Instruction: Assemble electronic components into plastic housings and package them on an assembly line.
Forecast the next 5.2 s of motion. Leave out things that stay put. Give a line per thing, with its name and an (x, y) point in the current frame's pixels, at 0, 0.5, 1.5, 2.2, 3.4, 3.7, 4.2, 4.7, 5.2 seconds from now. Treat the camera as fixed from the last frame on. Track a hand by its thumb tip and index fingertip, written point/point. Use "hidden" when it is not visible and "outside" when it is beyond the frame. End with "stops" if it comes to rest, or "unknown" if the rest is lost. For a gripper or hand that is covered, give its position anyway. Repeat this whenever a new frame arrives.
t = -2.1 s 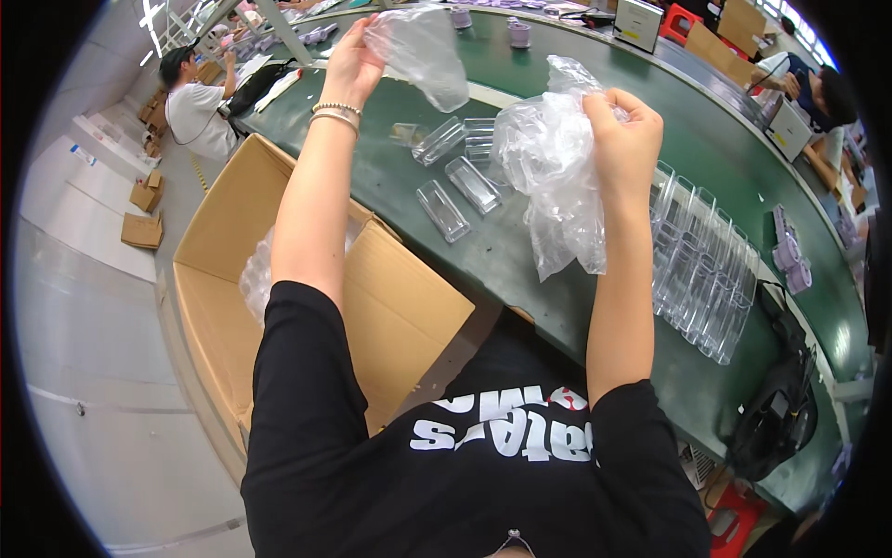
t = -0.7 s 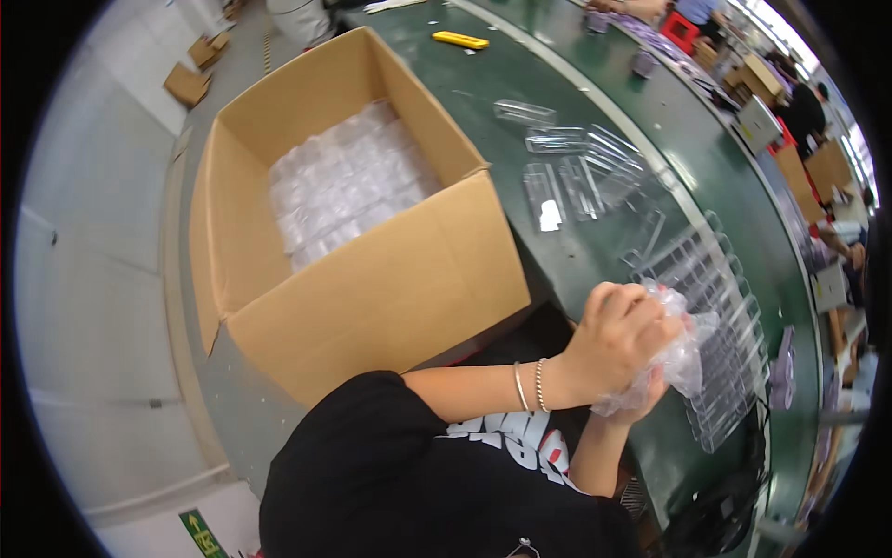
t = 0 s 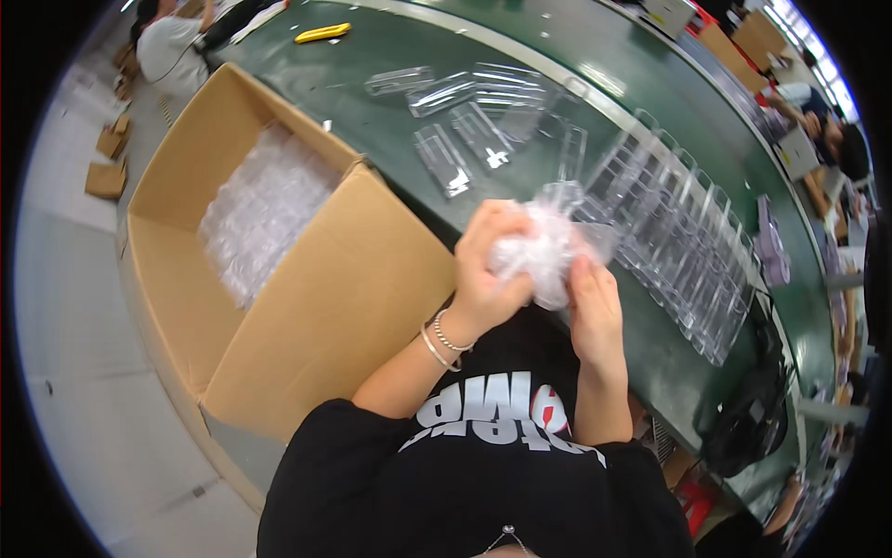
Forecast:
bunch of crumpled clear plastic bags: (541, 248) (470, 217) (499, 313) (568, 353) (556, 295) (546, 268) (552, 242) (530, 221) (486, 323)
clear plastic wrapper bag: hidden (587, 247) (617, 260) (614, 292) (595, 294) (549, 269) (552, 245) (526, 226) (487, 319)
left hand: (536, 271)/(531, 231) (443, 222)/(467, 177) (460, 302)/(507, 253) (559, 348)/(604, 295) (545, 277)/(536, 199) (540, 274)/(544, 225) (558, 261)/(532, 190) (551, 256)/(533, 220) (472, 360)/(483, 345)
right hand: (578, 260)/(552, 230) (631, 255)/(611, 243) (670, 270)/(648, 269) (630, 276)/(634, 311) (607, 306)/(610, 297) (568, 325)/(570, 321) (516, 338)/(537, 338) (525, 315)/(537, 315) (535, 276)/(525, 295)

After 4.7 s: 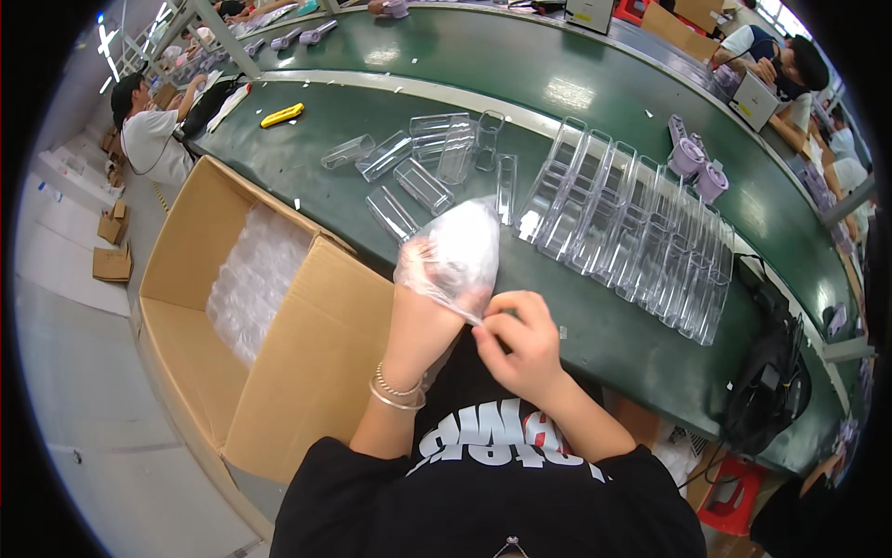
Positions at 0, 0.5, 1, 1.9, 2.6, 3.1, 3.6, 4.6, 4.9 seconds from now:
bunch of crumpled clear plastic bags: (460, 248) (411, 343) (201, 218) hidden hidden hidden hidden hidden hidden
clear plastic wrapper bag: (457, 254) (412, 338) (199, 214) hidden hidden hidden hidden hidden hidden
purple handheld fan: (684, 149) (684, 149) (689, 107) (690, 71) (624, 206) (570, 192) (544, 159) (531, 154) (531, 154)
clear plastic handle cover: (347, 151) (347, 151) (347, 151) (336, 128) (555, 198) (531, 191) (509, 168) (497, 162) (499, 163)
left hand: (484, 275)/(463, 248) (412, 378)/(411, 361) (176, 203)/(174, 199) (346, 149)/(348, 120) (536, 203)/(537, 172) (537, 214)/(533, 197) (520, 198)/(521, 174) (516, 181)/(511, 165) (517, 186)/(514, 167)
right hand: (478, 335)/(487, 333) (445, 294)/(446, 313) (628, 96)/(643, 95) (702, 84)/(718, 57) (671, 249)/(662, 146) (601, 159)/(582, 174) (572, 122)/(557, 145) (554, 117)/(553, 142) (558, 114)/(550, 138)

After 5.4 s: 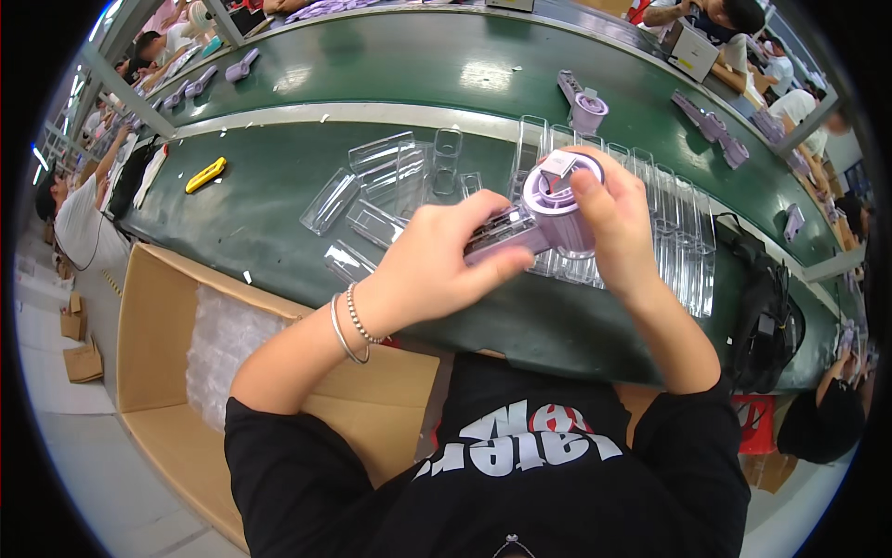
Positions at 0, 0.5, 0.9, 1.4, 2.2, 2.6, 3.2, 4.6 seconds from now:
purple handheld fan: (537, 216) (525, 222) (514, 250) (611, 96) (557, 44) stops
purple handheld fan: (583, 105) (583, 105) (583, 105) (583, 105) outside (534, 37) (473, 117) (486, 79)
clear plastic handle cover: (499, 234) (496, 242) (478, 262) (607, 81) hidden hidden hidden hidden
clear plastic handle cover: (329, 199) (329, 199) (329, 199) (329, 190) (402, 92) (438, 142) (438, 153) (478, 60)
left hand: (521, 255)/(503, 217) (528, 274)/(492, 238) (480, 170)/(486, 227) (327, 229)/(317, 199) (404, 110)/(393, 57) (466, 166)/(470, 107) (483, 183)/(463, 116) (373, 167)/(379, 129)
right hand: (554, 181)/(547, 171) (551, 172)/(539, 176) (578, 208)/(517, 190) (603, 95)/(617, 100) (613, 35)/outside (638, 100)/(606, 12) (478, 140)/(473, 81) (470, 73)/(495, 76)

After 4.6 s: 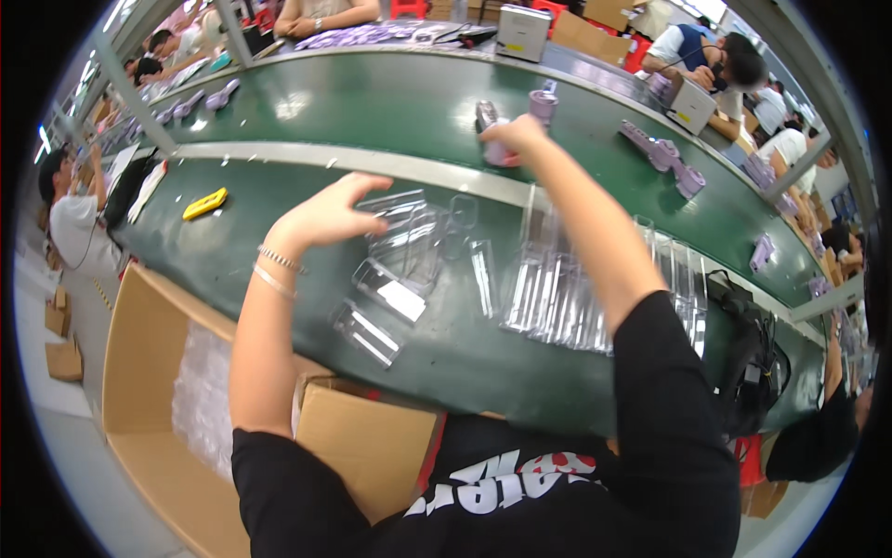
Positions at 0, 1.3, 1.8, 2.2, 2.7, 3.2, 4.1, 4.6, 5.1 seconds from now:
purple handheld fan: (495, 138) (360, 83) stops
purple handheld fan: (652, 146) (578, 73) (424, 166) (391, 176) (422, 167) (409, 171) (571, 124) (547, 91) (547, 91)
purple handheld fan: (687, 177) (687, 177) (687, 177) (687, 177) (687, 177) (687, 177) (687, 177) (633, 139) (602, 89)
clear plastic handle cover: (392, 205) (383, 166) (415, 204) (415, 218) (422, 178) (422, 177) (577, 103) hidden hidden
clear plastic handle cover: (397, 227) (397, 227) hidden hidden hidden hidden (400, 228) (401, 191) (368, 137)
left hand: (380, 226)/(386, 184) (378, 162)/(372, 131) (412, 166)/(449, 181) (445, 204)/(450, 173) (446, 188)/(429, 163) (448, 188)/(435, 163) (386, 232)/(383, 193) (388, 207)/(379, 187) (379, 150)/(352, 125)
right hand: (478, 129)/(500, 133) (605, 87)/(609, 23) (515, 167)/(467, 119) (408, 142)/(421, 102) (440, 93)/(443, 97) (433, 102)/(437, 99) (568, 123)/(587, 138) (628, 149)/(650, 134) (633, 82)/(639, 56)

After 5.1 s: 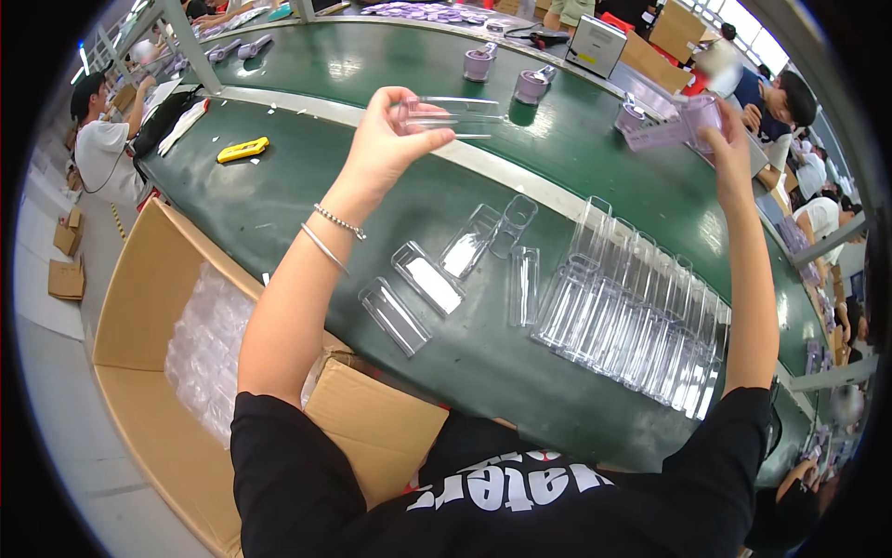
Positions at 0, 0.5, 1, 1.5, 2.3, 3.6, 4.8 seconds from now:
purple handheld fan: (679, 126) (653, 62) (485, 114) (490, 153) (514, 162) (653, 131) (653, 131)
clear plastic handle cover: (449, 116) (451, 142) (453, 177) (473, 169) (490, 180) (666, 119) hidden
clear plastic handle cover: (513, 226) (513, 226) (513, 226) (513, 226) (513, 226) (509, 220) (577, 226)
left hand: (450, 131)/(424, 99) (429, 106)/(490, 110) (457, 122)/(501, 157) (501, 193)/(491, 177) (521, 187)/(498, 191) (505, 231)/(509, 197) (584, 215)/(566, 180)
right hand: (703, 124)/(712, 99) (729, 101)/(703, 27) (630, 124)/(575, 14) (494, 115)/(510, 120) (516, 108)/(519, 129) (635, 202)/(639, 169) unknown

